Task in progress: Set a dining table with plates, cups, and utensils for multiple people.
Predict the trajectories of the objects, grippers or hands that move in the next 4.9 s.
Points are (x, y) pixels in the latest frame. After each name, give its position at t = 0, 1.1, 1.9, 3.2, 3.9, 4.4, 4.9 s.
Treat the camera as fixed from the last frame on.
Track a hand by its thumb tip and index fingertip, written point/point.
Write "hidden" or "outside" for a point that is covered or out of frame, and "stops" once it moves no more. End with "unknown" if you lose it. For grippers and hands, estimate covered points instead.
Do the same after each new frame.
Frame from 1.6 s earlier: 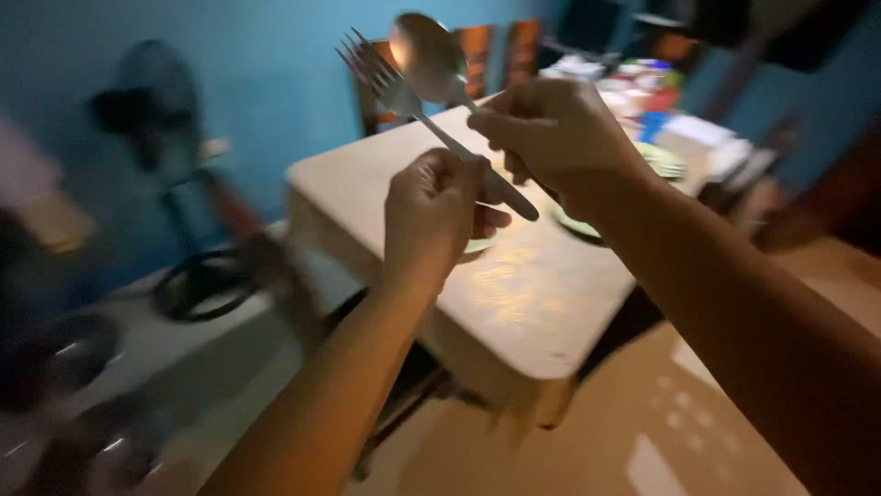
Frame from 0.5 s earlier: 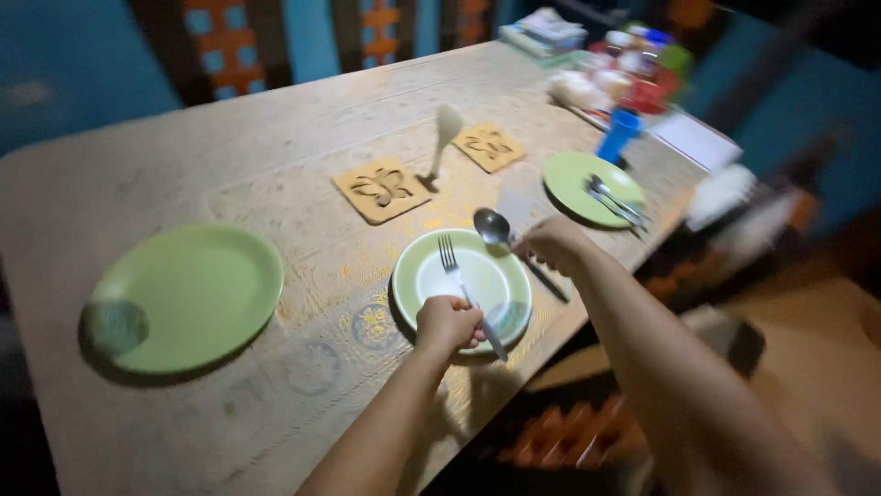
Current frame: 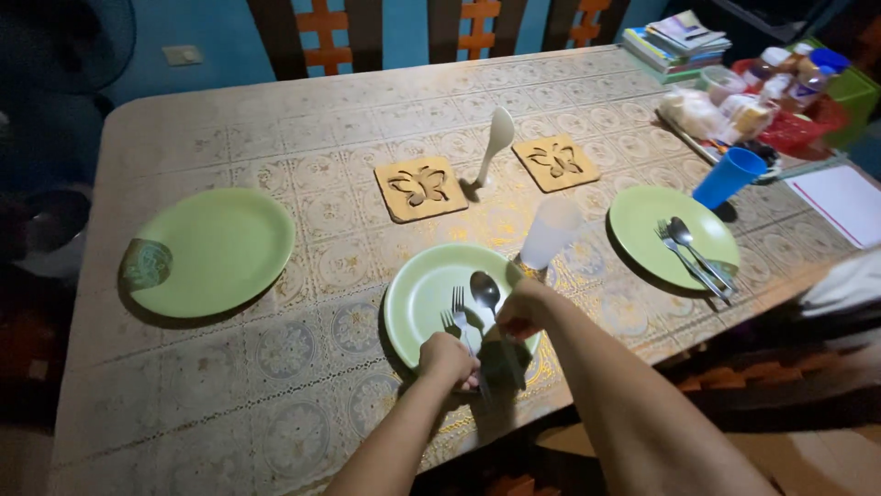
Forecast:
metal fork: (469, 342) (492, 348) stops
left hand: (477, 361)/(474, 363) (420, 290)/(420, 300) unknown
right hand: (495, 323)/(500, 326) (447, 255)/(461, 260) unknown

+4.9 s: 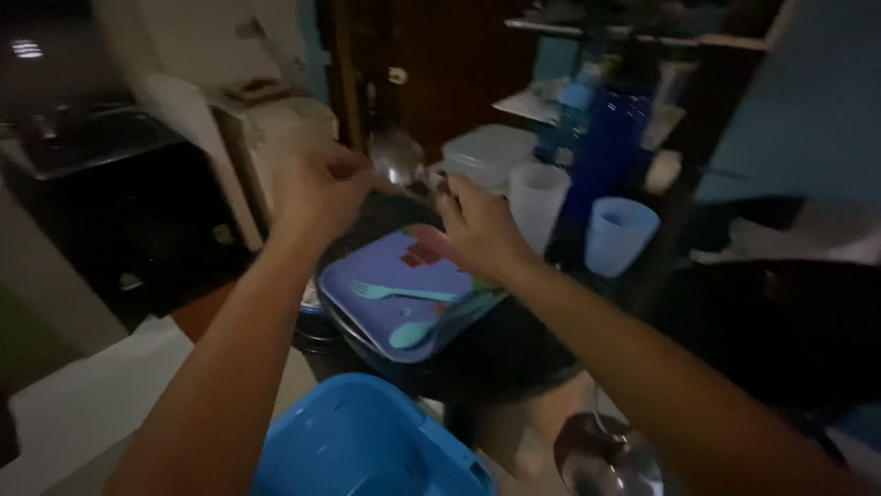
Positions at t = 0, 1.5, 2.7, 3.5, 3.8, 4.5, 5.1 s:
teal plastic spoon: (434, 324) hidden hidden hidden hidden hidden (407, 341)

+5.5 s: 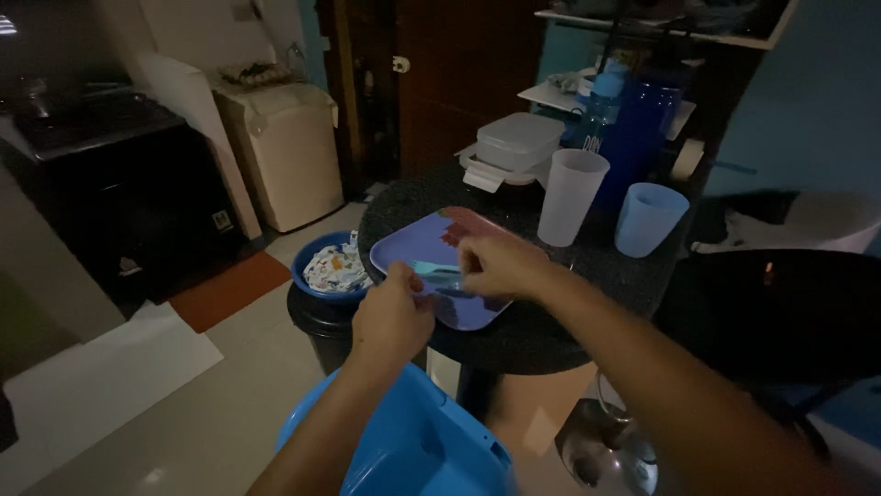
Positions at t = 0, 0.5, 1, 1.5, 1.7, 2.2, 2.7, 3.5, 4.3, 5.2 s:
teal plastic fork: (438, 269) (455, 265) (469, 261) (476, 212) (483, 203) (488, 189) (440, 219) (466, 289) outside outside
teal plastic spoon: (457, 282) (450, 263) (468, 258) (479, 212) (486, 203) (492, 190) (444, 220) (467, 295) outside outside
square purple cartoon plate: (452, 263) (452, 263) (452, 263) (452, 263) (452, 263) (452, 263) (467, 273) (606, 348) outside outside
left hand: (428, 301)/(414, 288) (450, 305)/(422, 292) (459, 305)/(433, 285) (485, 259)/(467, 243) (495, 248)/(482, 239) (485, 222)/(490, 227) (441, 237)/(442, 248) (490, 335)/(474, 344) outside outside
right hand: (468, 289)/(471, 277) (457, 277)/(458, 266) (457, 270)/(471, 256) (462, 217)/(454, 238) (466, 208)/(460, 232) (479, 189)/(469, 208) (512, 242)/(518, 247) (680, 255)/(654, 261) outside outside

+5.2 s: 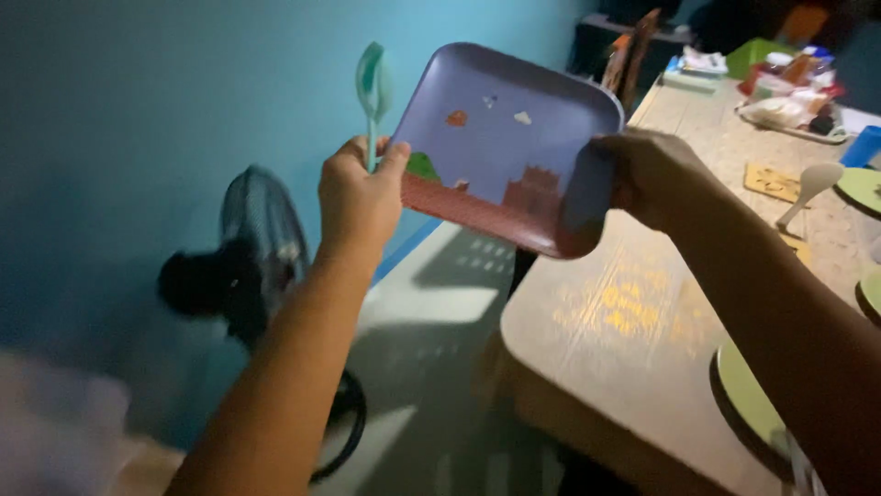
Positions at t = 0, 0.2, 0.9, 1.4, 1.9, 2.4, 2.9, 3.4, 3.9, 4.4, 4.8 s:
teal plastic fork: (370, 113) (434, 86) (658, 85) (694, 171) (695, 208) (671, 273) (666, 272) (684, 246) (677, 236) (647, 266) (631, 284)
teal plastic spoon: (376, 113) (438, 86) (661, 87) (694, 175) (694, 211) (670, 275) (665, 274) (684, 248) (674, 236) (643, 274) (624, 282)
square purple cartoon plate: (502, 149) (539, 137) (692, 163) (691, 230) (687, 262) (662, 303) (650, 301) (653, 281) (663, 254) stops
left hand: (402, 142)/(393, 148) (454, 107)/(450, 115) (639, 101)/(641, 105) (653, 192)/(645, 184) (660, 210)/(651, 221) (627, 259)/(638, 262) (647, 263)/(643, 267) (670, 241)/(666, 243) (649, 236)/(644, 234) (651, 260)/(630, 270) (624, 281)/(620, 285)
right hand: (600, 152)/(594, 144) (628, 136)/(625, 148) (719, 198)/(719, 203) (702, 252)/(703, 257) (685, 285)/(691, 293) (658, 305)/(674, 323) (649, 306)/(669, 329) (659, 295)/(683, 315) (671, 225)/(666, 231) (653, 268)/(650, 276) (628, 277)/(632, 283)

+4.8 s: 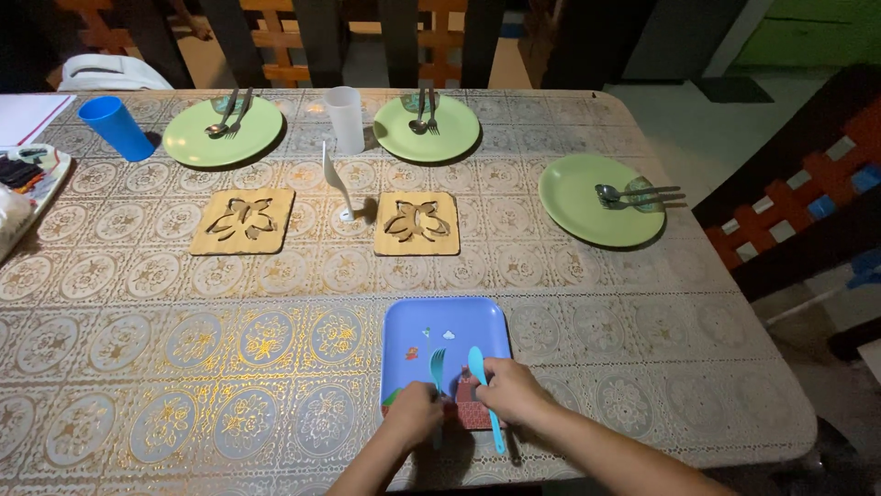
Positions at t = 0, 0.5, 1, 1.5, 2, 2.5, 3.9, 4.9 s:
teal plastic spoon: (486, 394) (477, 388) (475, 390) (470, 396) (470, 391) (465, 391) hidden hidden
left hand: (445, 400)/(438, 404) (453, 407)/(441, 401) (451, 402)/(435, 392) (452, 403)/(436, 392) (452, 403)/(436, 392) (452, 403)/(435, 389) outside outside
right hand: (479, 391)/(473, 385) (467, 387)/(467, 377) (466, 389)/(468, 389) (465, 388)/(472, 390) (467, 383)/(472, 381) (463, 386)/(472, 377) outside outside

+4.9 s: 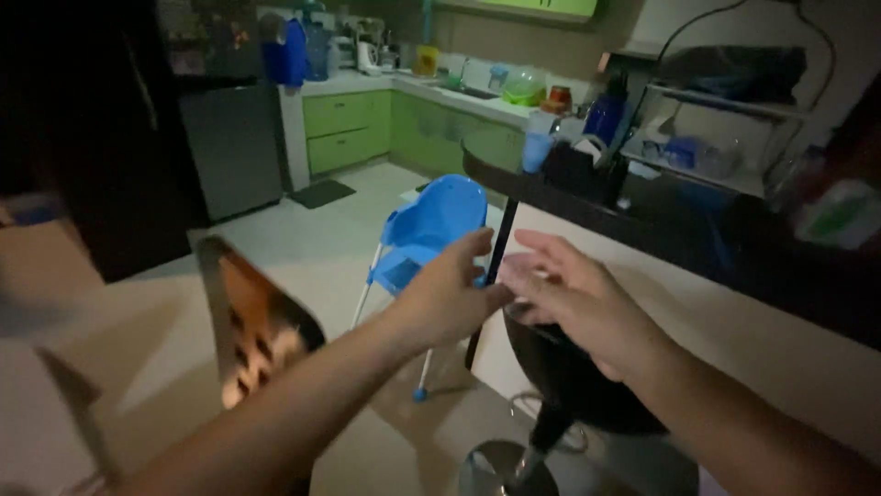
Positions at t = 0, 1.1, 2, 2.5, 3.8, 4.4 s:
short light blue cup: hidden (543, 164) (498, 88) (204, 58) outside outside
left hand: (511, 296)/(490, 237) (549, 187)/(517, 156) (517, 113)/(487, 90) (275, 121)/(132, 59) outside outside
right hand: (517, 273)/(515, 242) (531, 155)/(559, 134) (486, 108)/(497, 88) (199, 115)/(180, 46) outside outside

